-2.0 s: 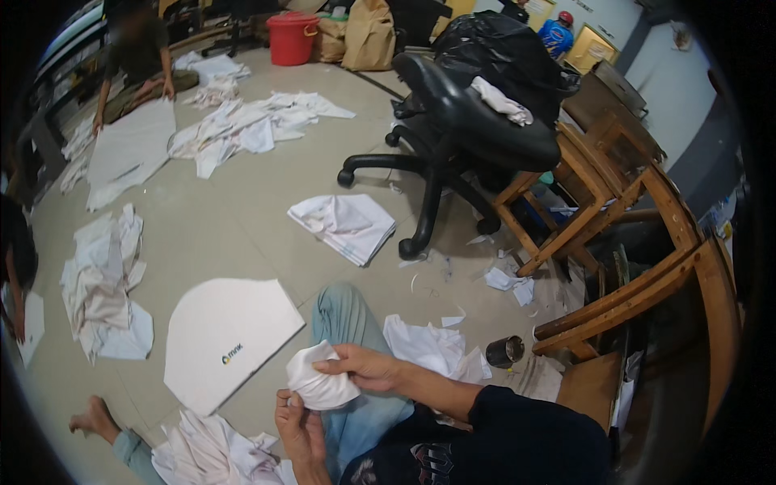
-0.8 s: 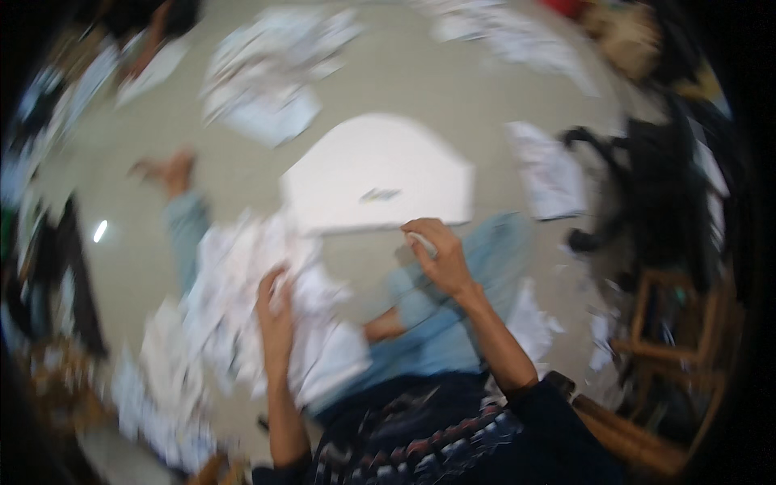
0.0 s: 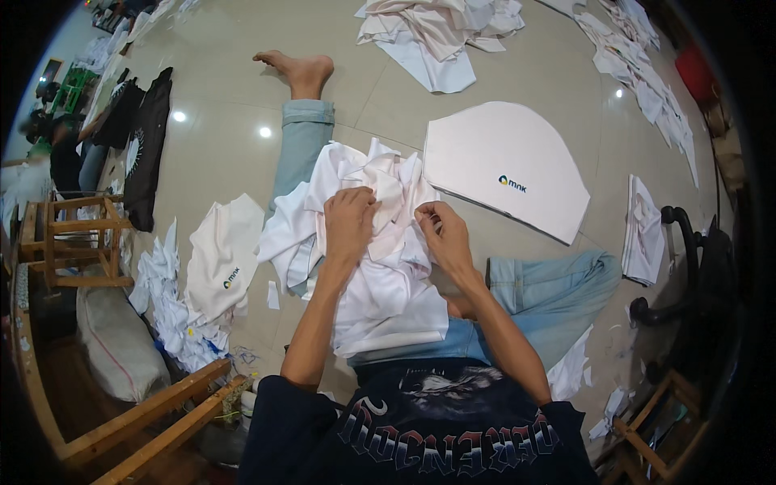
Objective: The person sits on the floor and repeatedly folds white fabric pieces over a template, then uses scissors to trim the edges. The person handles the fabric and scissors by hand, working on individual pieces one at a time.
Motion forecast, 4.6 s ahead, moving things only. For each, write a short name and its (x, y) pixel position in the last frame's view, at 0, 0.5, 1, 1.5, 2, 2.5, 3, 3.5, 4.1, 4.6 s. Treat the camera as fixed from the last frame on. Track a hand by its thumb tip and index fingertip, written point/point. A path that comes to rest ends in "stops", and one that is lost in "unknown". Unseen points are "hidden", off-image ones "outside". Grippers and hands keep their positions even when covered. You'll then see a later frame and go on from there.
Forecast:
white sleeve fabric with logo: (398, 206) (423, 217) (439, 209) (424, 190) (449, 233) (543, 134) (509, 160) (508, 164) stops
left hand: (377, 209)/(372, 199) (403, 238)/(401, 216) (382, 158)/(381, 163) (321, 179)/(330, 159) (345, 208)/(326, 173) (463, 85)/(465, 71) (439, 158)/(438, 132) (436, 166)/(434, 137) (459, 167)/(459, 138) (482, 308)/(498, 294)
right hand: (419, 217)/(421, 212) (432, 236)/(424, 227) (503, 211)/(475, 207) (538, 192)/(476, 174) (552, 244)/(549, 224) (640, 188)/(640, 174) (574, 221)/(579, 208) (572, 226)/(577, 211) (566, 214)/(572, 205) (531, 374)/(529, 372)

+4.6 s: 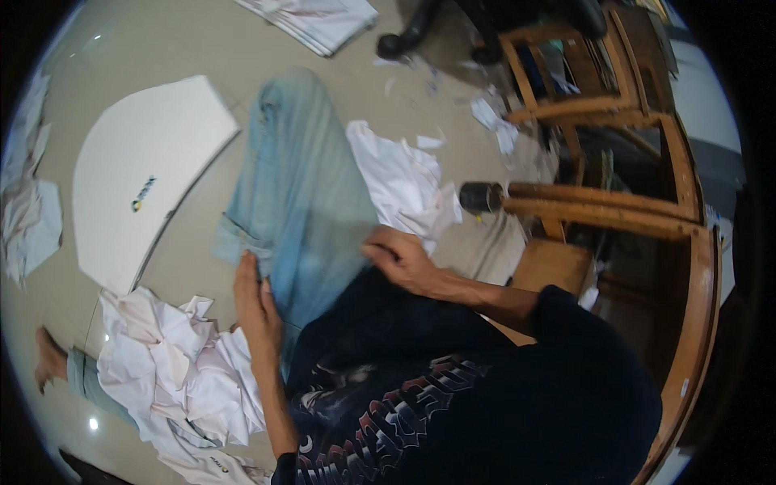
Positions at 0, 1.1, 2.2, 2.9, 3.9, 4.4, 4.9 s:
scissors with white-wrapped handle: hidden hidden hidden (410, 237) (387, 206) (115, 240) (159, 72)
left hand: (263, 283)/(253, 259) (267, 279)/(257, 252) (267, 274)/(261, 252) (278, 293)/(277, 271) (361, 249)/(339, 191) (146, 255)/(146, 224) (130, 122)/(92, 138)
right hand: (367, 249)/(366, 246) (457, 261)/(455, 254) (457, 233)/(455, 237) (466, 219)/(466, 216) (425, 206)/(418, 184) (189, 271)/(151, 242) (165, 95)/(157, 68)

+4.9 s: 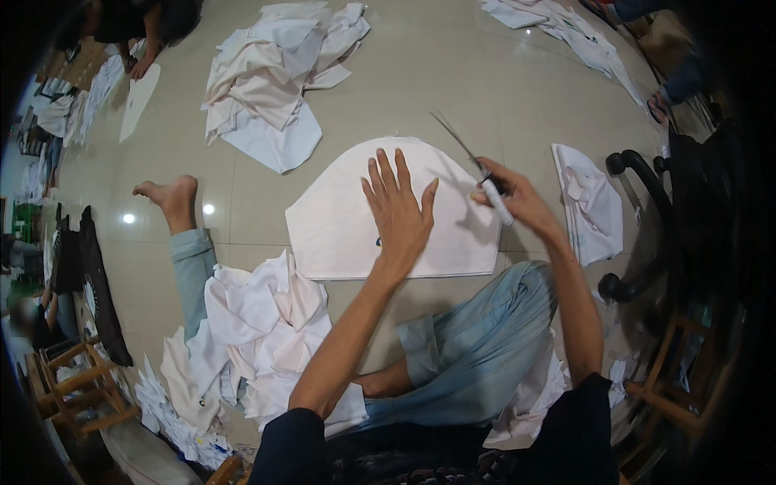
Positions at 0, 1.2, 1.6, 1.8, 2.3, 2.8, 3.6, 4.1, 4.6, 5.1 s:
scissors with white-wrapped handle: (480, 170) (439, 140) (440, 132) (460, 128) (464, 154) (460, 151) (509, 153) (541, 219) (536, 228) (536, 228)
right hand: (475, 200)/(478, 160) (451, 158)/(441, 144) (450, 146)/(441, 134) (465, 144)/(464, 133) (472, 173)/(465, 156) (468, 170)/(462, 153) (510, 171)/(522, 154) (541, 227)/(554, 207) (460, 259)/(474, 237) (306, 285)/(301, 268)

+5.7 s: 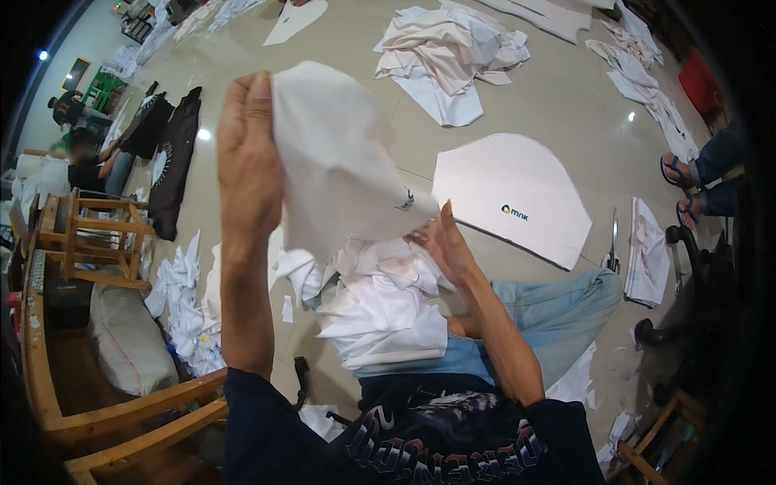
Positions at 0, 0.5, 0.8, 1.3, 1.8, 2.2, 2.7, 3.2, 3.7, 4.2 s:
white sleeve fabric with logo: (339, 164) (342, 238) (351, 236) (391, 266) (479, 281) (564, 162) (526, 183) (522, 187) (525, 190) (522, 185)
left hand: (258, 79)/(288, 84) (269, 227)/(287, 211) (384, 331)/(396, 321) (374, 330)/(352, 307) (330, 308)/(320, 271) (437, 117)/(429, 99) (440, 182)/(438, 159) (433, 185)/(435, 158) (443, 191)/(434, 161) unknown
right hand: (449, 203)/(413, 198) (393, 248)/(380, 250) (392, 250)/(372, 250) (427, 242)/(399, 235) (576, 269)/(563, 253) (633, 207)/(633, 193) (578, 242)/(586, 227) (573, 253)/(581, 237) (575, 251)/(585, 238) (524, 173)/(553, 152)

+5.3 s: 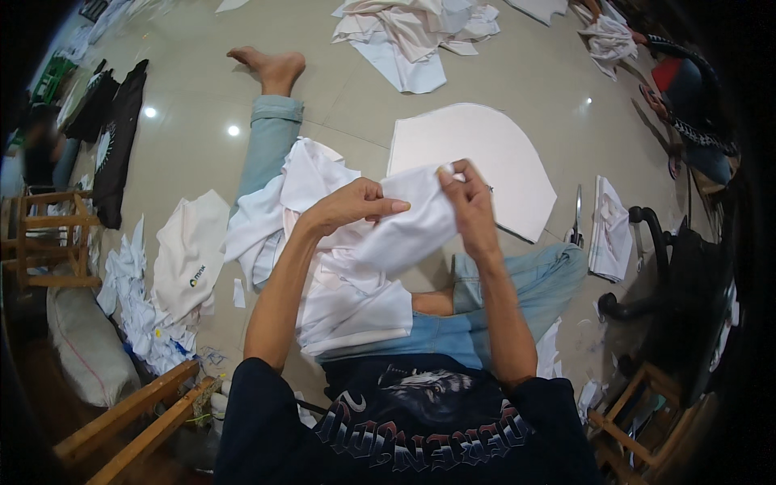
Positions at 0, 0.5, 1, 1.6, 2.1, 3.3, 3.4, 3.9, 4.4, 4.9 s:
white sleeve fabric with logo: (406, 222) (470, 185) (389, 200) (375, 182) (406, 194) (482, 155) (480, 160) (475, 163) (487, 161) (487, 161)
left hand: (405, 202)/(401, 208) (408, 135)/(405, 156) (393, 132)/(387, 133) (295, 103)/(283, 102) (378, 209)/(410, 205) (403, 143)/(404, 123) (403, 154)/(400, 132) (397, 164)/(391, 136) (243, 91)/(203, 68) (251, 84)/(229, 63)
right hand: (440, 177)/(441, 182) (512, 178)/(508, 160) (423, 217)/(420, 203) (435, 203)/(417, 187) (431, 232)/(428, 227) (557, 208)/(557, 198) (548, 217)/(547, 206) (542, 222)/(544, 213) (614, 215)/(628, 197) unknown

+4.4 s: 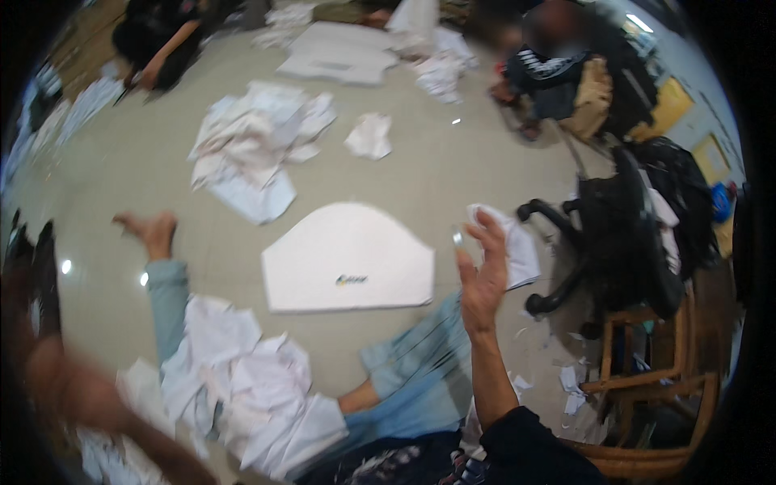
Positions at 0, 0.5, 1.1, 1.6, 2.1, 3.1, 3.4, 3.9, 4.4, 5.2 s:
white sleeve fabric with logo: hidden hidden hidden (284, 325) (299, 353) (222, 311) (227, 302) (297, 340) (332, 357) (365, 344)
left hand: (124, 288)/(89, 270) (135, 260)/(111, 242) (183, 271)/(156, 247) (262, 362)/(261, 358) (287, 357)/(289, 340) (157, 291)/(161, 250) (188, 305)/(175, 227) (285, 358)/(293, 319) (301, 352)/(305, 340) (270, 396)/(273, 369)

